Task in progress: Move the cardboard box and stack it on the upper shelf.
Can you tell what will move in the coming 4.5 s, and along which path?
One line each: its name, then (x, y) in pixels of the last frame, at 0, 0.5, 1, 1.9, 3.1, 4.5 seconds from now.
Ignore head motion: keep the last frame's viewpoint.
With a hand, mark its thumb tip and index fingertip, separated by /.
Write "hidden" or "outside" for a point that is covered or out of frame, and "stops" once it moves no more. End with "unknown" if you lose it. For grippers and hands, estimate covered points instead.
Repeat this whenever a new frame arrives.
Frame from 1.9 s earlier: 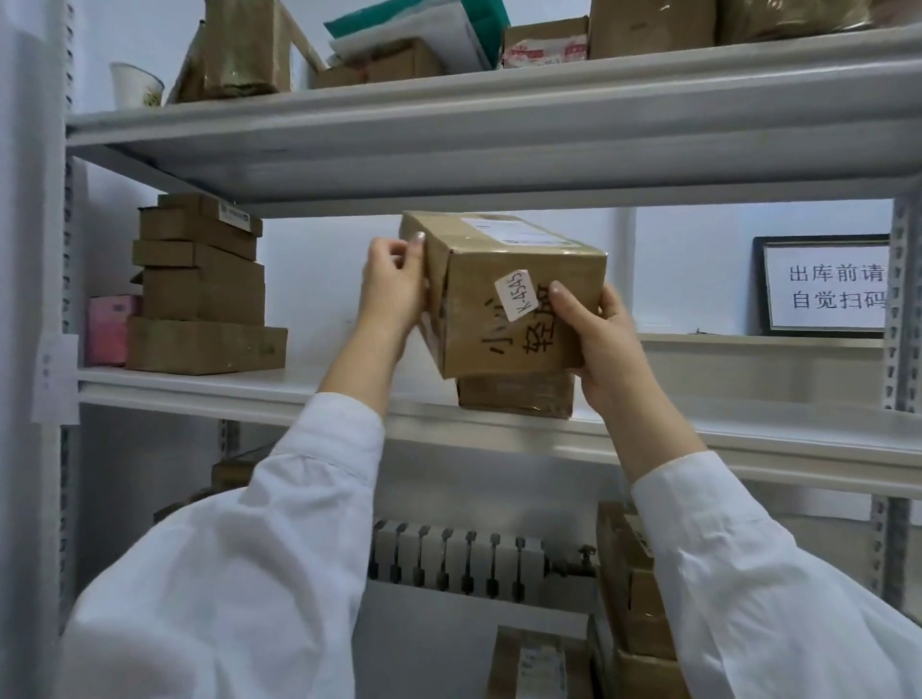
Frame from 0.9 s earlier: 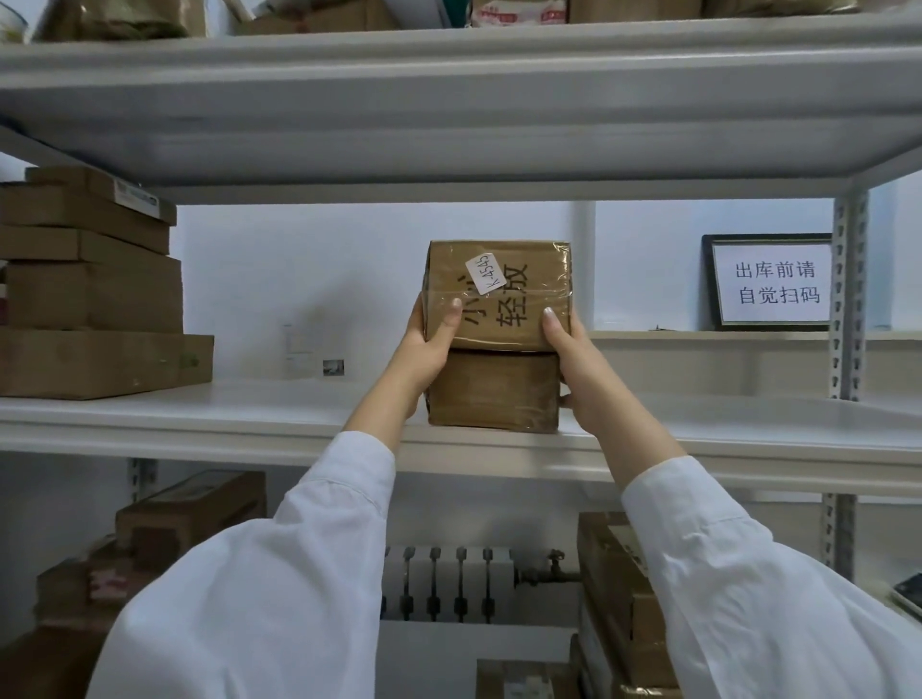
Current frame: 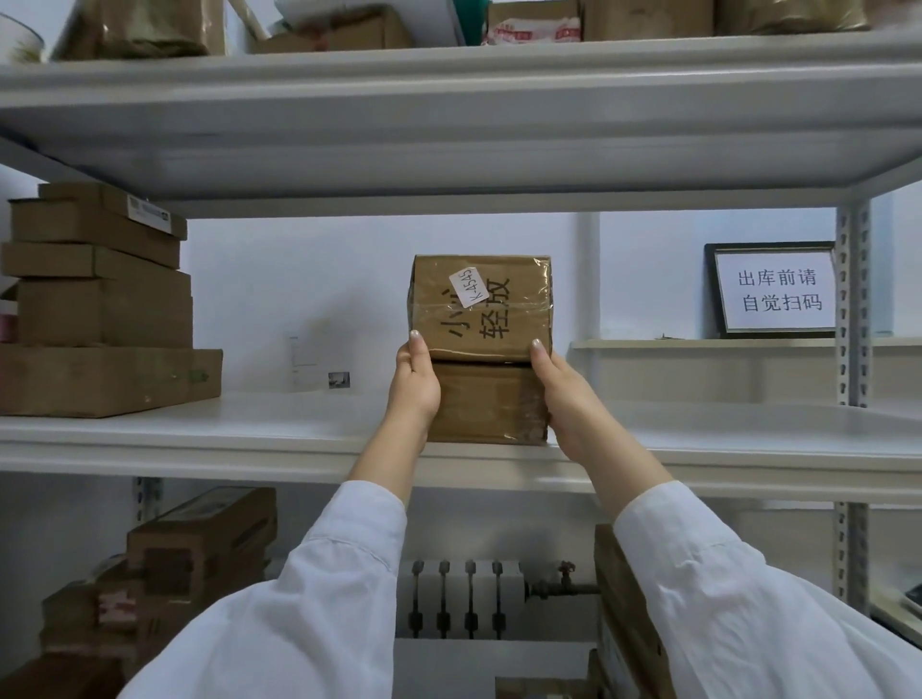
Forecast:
cardboard box with large Chinese characters: (481, 308) (479, 307) (474, 308) (458, 337) stops
square cardboard box with printed barcode: (545, 689) (545, 689) (545, 689) (545, 689) outside (509, 620)
left hand: (413, 332)/(406, 339) (407, 337)/(405, 345) (407, 335)/(407, 349) (436, 503)/(447, 495) outside (455, 548)/(463, 505)
right hand: (528, 336)/(530, 342) (540, 345)/(519, 352) (531, 344)/(529, 353) (574, 531)/(555, 543) outside (578, 570)/(554, 562)

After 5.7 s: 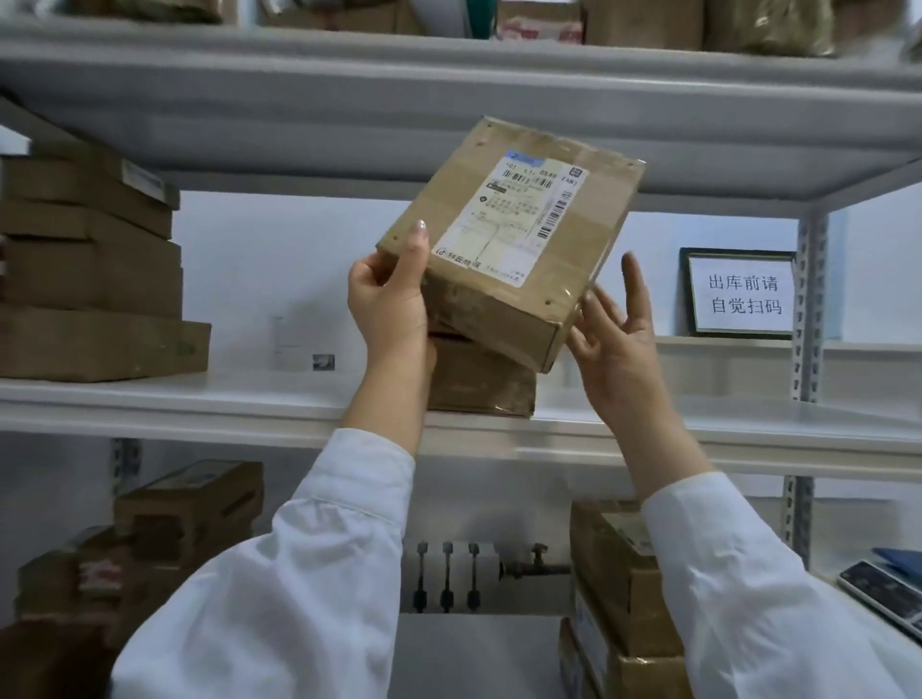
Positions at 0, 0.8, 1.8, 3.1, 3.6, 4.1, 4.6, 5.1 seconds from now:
square cardboard box with printed barcode: (511, 238) (492, 193) (481, 200) (471, 206) stops
cardboard box with white-green shipping label: (627, 565) (627, 565) (627, 565) (627, 565) (669, 564) (670, 562) (638, 577) (632, 577)
left hand: (426, 229)/(410, 249) (422, 190)/(420, 176) (415, 217)/(409, 202) (497, 448)/(516, 443) (596, 522)/(585, 522) (636, 534)/(626, 577) (580, 524)/(554, 538) (556, 533)/(556, 518)
right hand: (583, 298)/(613, 251) (551, 214)/(541, 183) (535, 223)/(532, 219) (585, 486)/(571, 491) (674, 520)/(697, 524) (671, 543)/(680, 552) (675, 487)/(705, 512) (662, 478)/(652, 515)

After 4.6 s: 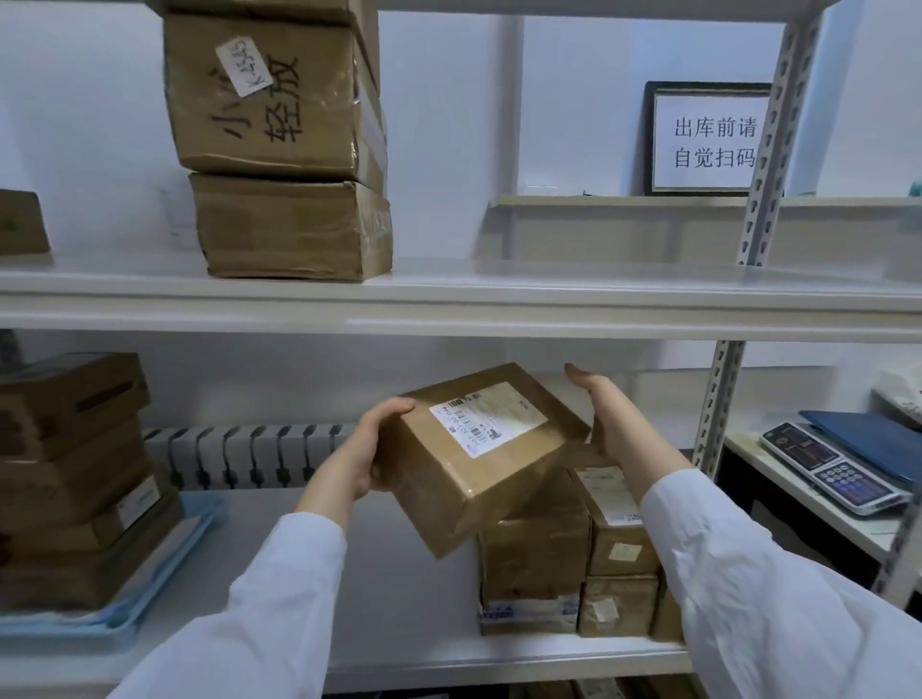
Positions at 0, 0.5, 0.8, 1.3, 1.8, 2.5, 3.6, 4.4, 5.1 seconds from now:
cardboard box with white-green shipping label: (483, 454) (440, 456) (409, 459) (367, 290) (395, 176) (441, 211) (466, 228) stops
taped cardboard box with white-blue label: (534, 545) (534, 545) (534, 545) (534, 545) (534, 545) (534, 545) (534, 545) (537, 507) (515, 494)
left hand: (420, 403)/(416, 418) (348, 414)/(381, 398) (289, 392)/(354, 369) (215, 278)/(293, 272) (321, 177)/(345, 219) (378, 247)/(367, 226) (373, 288)/(369, 275) (471, 460)/(460, 473) (503, 484)/(467, 502)
right hand: (556, 360)/(596, 385) (516, 349)/(514, 390) (518, 338)/(518, 400) (606, 194)/(554, 235) (493, 225)/(517, 157) (496, 255)/(507, 199) (536, 277)/(525, 275) (558, 454)/(567, 466) (548, 458)/(541, 473)

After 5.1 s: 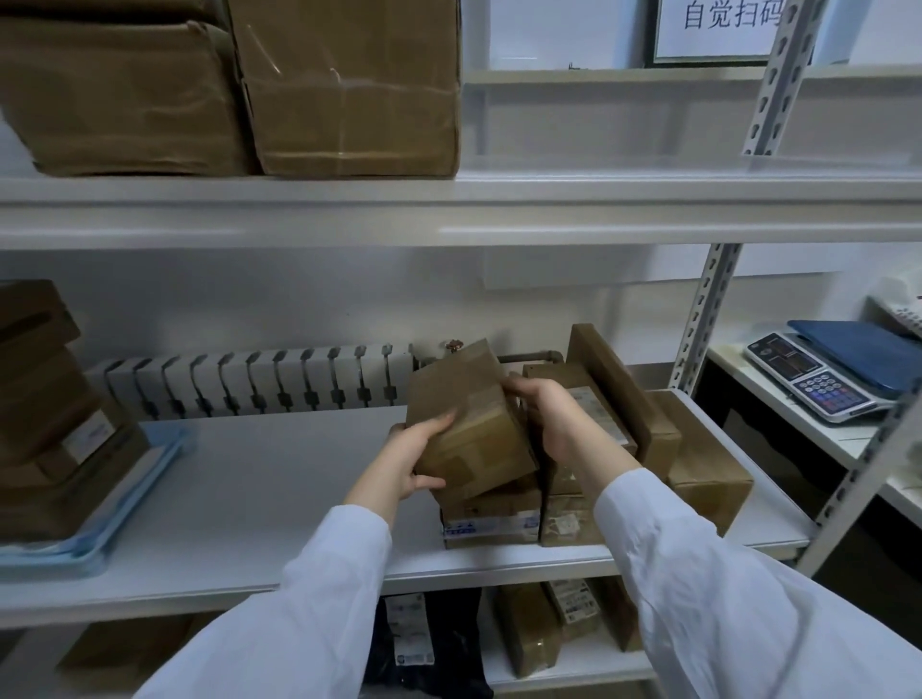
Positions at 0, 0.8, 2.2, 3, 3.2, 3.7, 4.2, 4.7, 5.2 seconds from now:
taped cardboard box with white-blue label: (470, 422) (455, 394) (353, 293) outside outside outside outside outside outside
left hand: (458, 412)/(426, 429) (424, 421)/(407, 407) (235, 336)/(57, 52) outside outside outside outside outside (304, 184)/(310, 176)
right hand: (508, 383)/(501, 399) (482, 365)/(490, 399) (497, 247)/(447, 271) outside outside outside outside outside (483, 204)/(464, 214)

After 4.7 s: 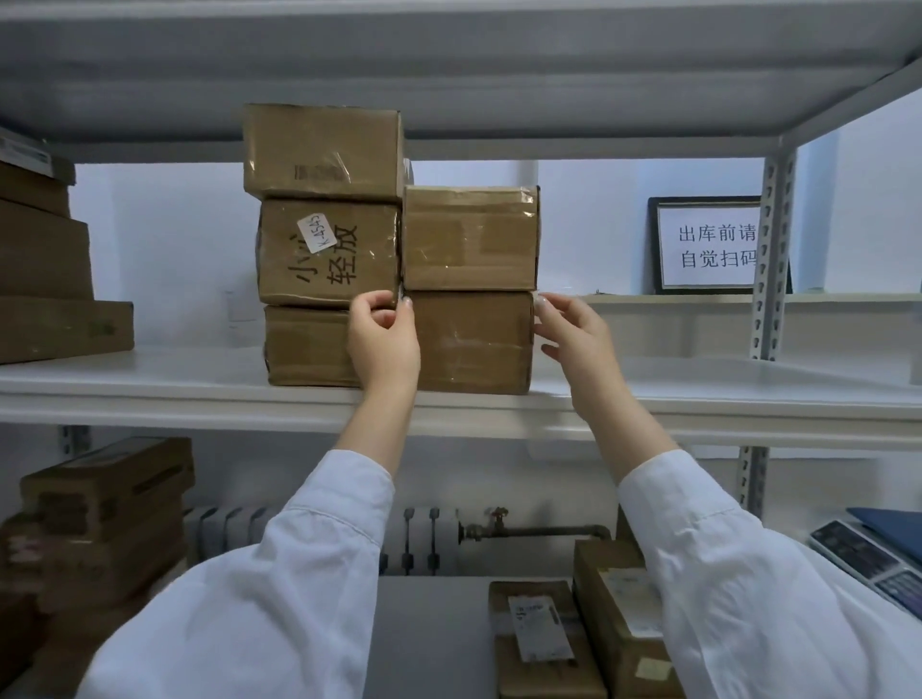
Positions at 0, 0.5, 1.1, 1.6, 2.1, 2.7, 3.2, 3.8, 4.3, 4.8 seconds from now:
flat cardboard box with blue-white tape: (543, 640) (543, 640) (543, 640) (565, 629) (547, 607) (559, 586) (560, 587) (539, 592) (515, 582) (467, 625)
narrow cardboard box with yellow sticker: (627, 617) (627, 617) (627, 617) (627, 617) (627, 617) (636, 602) (625, 600) (604, 595) (597, 563) (583, 582)
left hand: (400, 298)/(393, 294) (440, 403)/(450, 402) (475, 586)/(483, 587) (513, 653)/(498, 672) (501, 619)/(470, 622) (498, 610)/(505, 621) (504, 611)/(509, 626) (479, 622)/(490, 637) (457, 598)/(466, 606) (410, 627)/(420, 623)
right hand: (537, 299)/(533, 297) (554, 416)/(543, 424) (541, 598)/(560, 604) (538, 624)/(544, 635) (535, 620)/(557, 608) (614, 588)/(651, 580) (627, 599)/(653, 586) (614, 595)/(634, 591) (614, 576)/(601, 575) (593, 637)/(602, 613)

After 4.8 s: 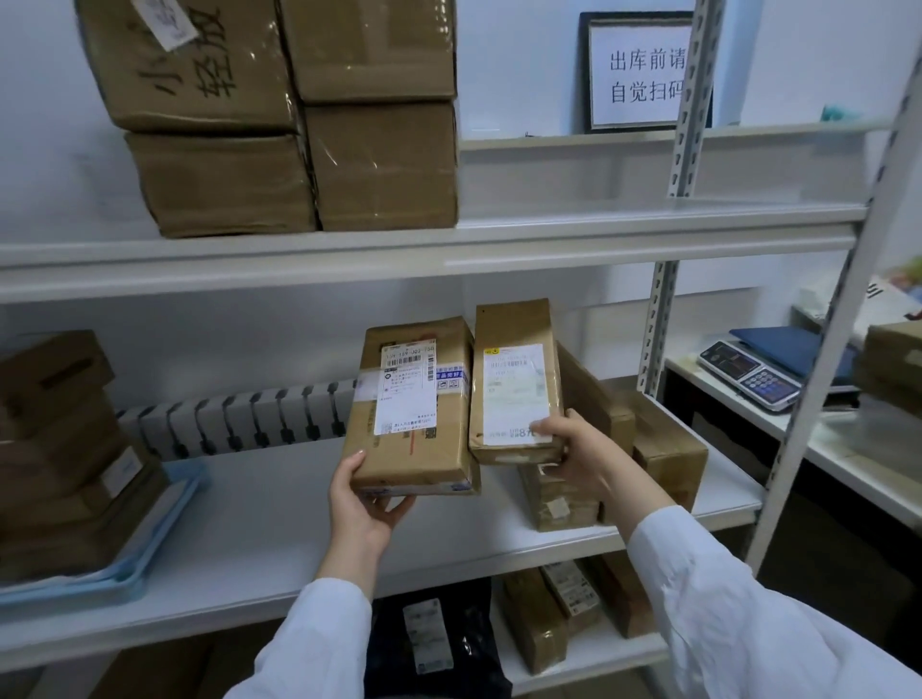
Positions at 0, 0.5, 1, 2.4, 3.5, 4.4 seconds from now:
flat cardboard box with blue-white tape: (412, 406) (426, 410) (450, 423) (600, 166) (640, 154) (671, 172)
narrow cardboard box with yellow sticker: (516, 380) (540, 373) (570, 377) (730, 131) (836, 43) (700, 38)
left hand: (368, 452)/(377, 449) (376, 468)/(380, 460) (388, 511)/(393, 490) (538, 242)/(494, 234) (569, 201)/(539, 210) (612, 120)/(551, 184)
right hand: (526, 431)/(533, 417) (568, 450)/(544, 408) (620, 473)/(573, 403) (763, 191)/(740, 178) (862, 113)/(832, 105) outside/(736, 16)

